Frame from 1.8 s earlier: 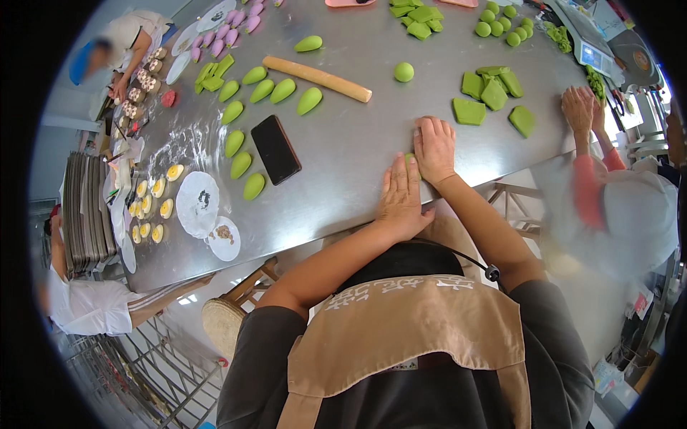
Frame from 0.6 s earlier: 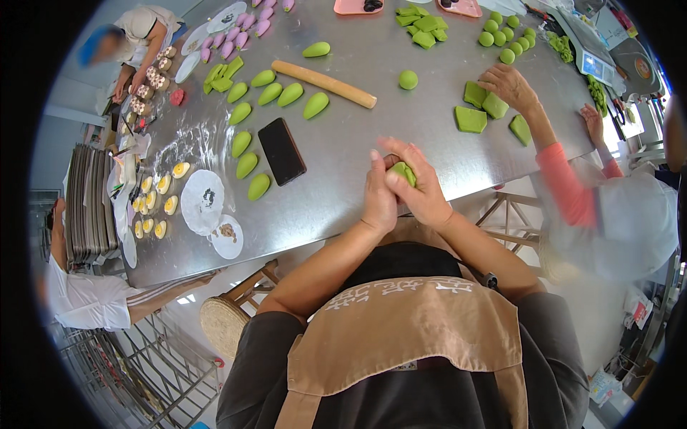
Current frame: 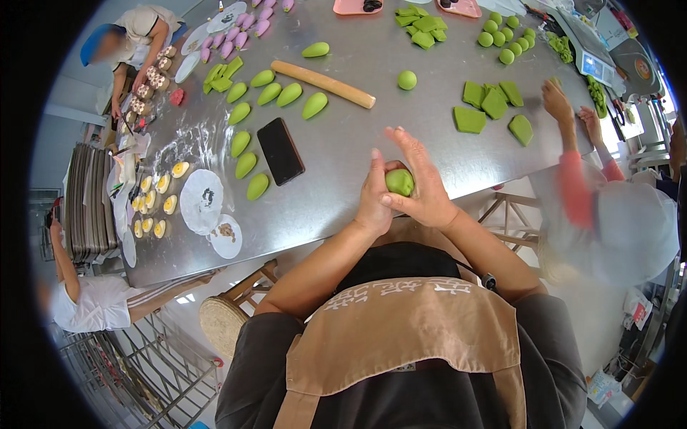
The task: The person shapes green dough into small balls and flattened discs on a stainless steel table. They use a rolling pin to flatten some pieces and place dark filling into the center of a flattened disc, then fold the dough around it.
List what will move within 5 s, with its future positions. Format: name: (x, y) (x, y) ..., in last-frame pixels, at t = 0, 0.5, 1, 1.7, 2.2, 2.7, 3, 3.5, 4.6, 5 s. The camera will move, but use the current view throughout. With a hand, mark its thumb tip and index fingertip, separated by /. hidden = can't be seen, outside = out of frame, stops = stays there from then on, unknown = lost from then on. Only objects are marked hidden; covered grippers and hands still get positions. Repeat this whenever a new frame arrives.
green dough ball: (399, 182) (403, 185) (406, 186) (401, 182) (406, 188) (404, 172) (399, 173) (400, 175) (399, 180) (393, 161)
left hand: (371, 152)/(412, 162) (368, 151)/(416, 164) (374, 147)/(412, 154) (370, 146)/(406, 152) (377, 142)/(413, 153) (377, 147)/(408, 150) (377, 140)/(409, 159) (379, 155)/(407, 154) (394, 159)/(404, 165) (401, 162)/(396, 139)
right hand: (386, 181)/(387, 147) (388, 184)/(389, 142) (395, 176)/(389, 165) (396, 173)/(390, 148) (400, 171)/(392, 155) (412, 152)/(394, 144) (403, 156)/(391, 145) (405, 156)/(393, 152) (399, 187)/(405, 167) (408, 155)/(405, 145)

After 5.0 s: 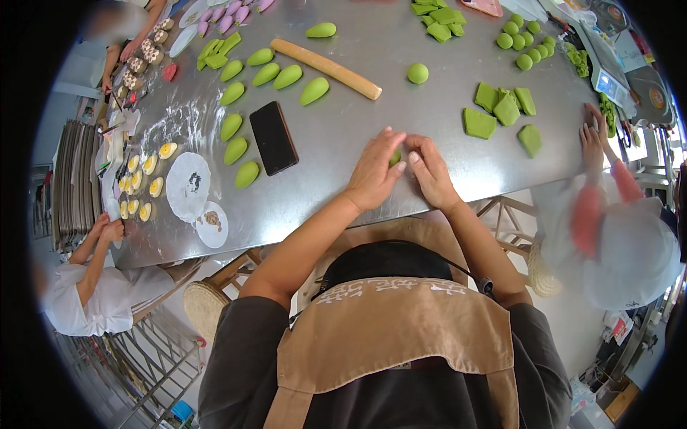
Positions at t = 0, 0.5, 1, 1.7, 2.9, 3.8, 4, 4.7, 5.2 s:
green dough ball: (394, 159) (393, 156) (406, 159) (445, 57) (440, 65) stops
green dough piece: (479, 123) (479, 123) (479, 123) (479, 123) (416, 178) (418, 187) (399, 177) (400, 183) (400, 187)
left hand: (403, 162)/(401, 136) (368, 126)/(374, 105) (378, 150)/(370, 122) (371, 161)/(366, 144) (398, 166)/(407, 178) (407, 185)/(409, 177) (402, 176)/(399, 172) (410, 187)/(401, 175) (407, 185)/(402, 169)
right hand: (411, 155)/(409, 143) (412, 142)/(395, 125) (429, 137)/(423, 125) (440, 68)/(444, 46) (422, 169)/(425, 166) (411, 158)/(410, 165) (402, 142)/(405, 146) (401, 141)/(404, 148) (399, 140)/(403, 142)

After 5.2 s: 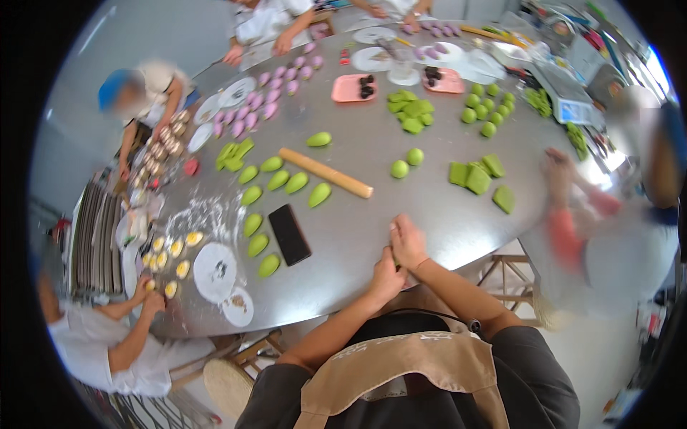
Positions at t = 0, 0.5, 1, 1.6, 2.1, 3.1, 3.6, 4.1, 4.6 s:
green dough piece: (397, 265) (404, 248) (409, 247) hidden hidden (406, 249) (407, 250) hidden hidden
left hand: (404, 263)/(398, 250) (411, 257)/(409, 237) (418, 256)/(410, 236) (414, 265)/(409, 242) (412, 262)/(411, 243) (415, 255)/(409, 238) (413, 254)/(410, 238) stops
right hand: (391, 226)/(395, 228) (405, 212)/(404, 215) (407, 214)/(406, 222) (403, 228)/(406, 232) (403, 225)/(406, 226) (403, 214)/(406, 218) (403, 217)/(402, 222) (398, 226)/(400, 229) (400, 221)/(403, 222)

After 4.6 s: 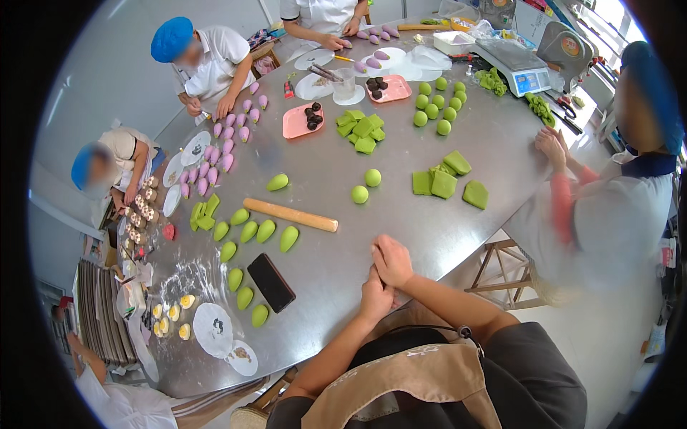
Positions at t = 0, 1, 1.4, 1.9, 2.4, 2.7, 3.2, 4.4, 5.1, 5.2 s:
green dough piece: hidden (381, 272) (381, 268) (386, 273) (362, 272) (383, 264) (388, 259) (378, 265) (377, 282) (386, 269)
left hand: (391, 278)/(386, 262) (392, 276)/(388, 263) (391, 274)/(386, 258) (391, 275)/(385, 257) (379, 296)/(360, 271) (404, 300)/(377, 268) (415, 296)/(384, 262) (410, 301)/(379, 266) (400, 308)/(367, 274) (413, 305)/(382, 268)
right hand: (372, 246)/(376, 246) (370, 243)/(373, 244) (371, 238)/(373, 239) (372, 244)/(374, 245) (358, 250)/(357, 247) (387, 256)/(383, 248) (384, 232)/(382, 229) (376, 241)/(373, 236) (370, 253)/(366, 247) (384, 246)/(381, 238)

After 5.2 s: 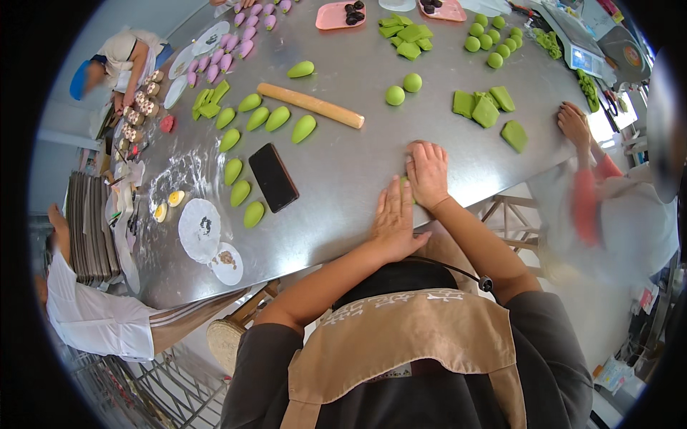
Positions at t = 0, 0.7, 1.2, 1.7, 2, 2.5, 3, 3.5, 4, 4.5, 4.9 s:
green dough piece: (407, 184) (405, 191) (399, 194) (398, 190) (406, 195) (401, 194) (398, 190) (397, 198) (397, 203) (398, 188) (384, 184)
left hand: (425, 232)/(403, 182) (388, 171)/(408, 178) (375, 173)/(407, 183) (369, 169)/(407, 174) (370, 169)/(409, 172) (368, 170)/(412, 170) (369, 164)/(409, 168) (369, 165)/(409, 175) (375, 160)/(407, 178) (364, 162)/(403, 170) (369, 159)/(385, 171)
right hand: (410, 159)/(409, 149) (393, 193)/(395, 168) (390, 186)/(385, 172) (391, 183)/(382, 163) (393, 190)/(385, 172) (393, 190)/(386, 171) (396, 180)/(387, 164) (402, 184)/(387, 170) (398, 182)/(385, 167) (406, 167)/(386, 165) (408, 191)/(405, 179)

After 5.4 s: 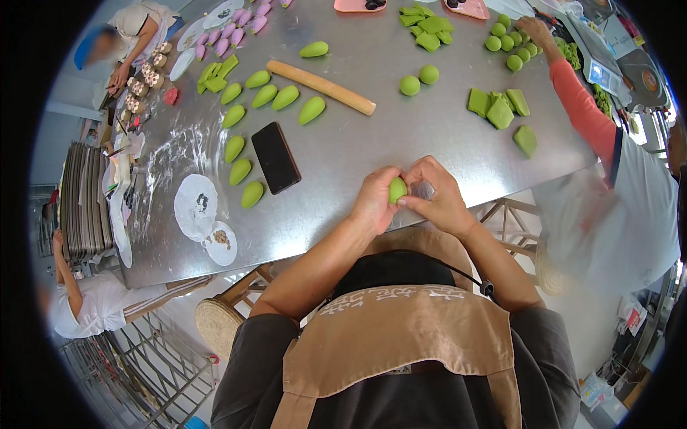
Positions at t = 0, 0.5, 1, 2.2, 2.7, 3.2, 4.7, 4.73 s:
green dough piece: (397, 191) (393, 179) (389, 174) (412, 160) (416, 62) stops
left hand: (395, 165)/(403, 174) (406, 176)/(397, 167) (366, 157)/(368, 130) (383, 182)/(372, 156) (384, 181)/(375, 161) (382, 180)/(377, 166) (397, 175)/(394, 163) (396, 175)/(394, 164)
right hand: (403, 200)/(410, 185) (415, 178)/(421, 164) (400, 154)/(389, 133) (407, 174)/(407, 146) (416, 82)/(414, 59) (410, 70)/(413, 49) (422, 137)/(428, 109) (421, 133)/(424, 100)

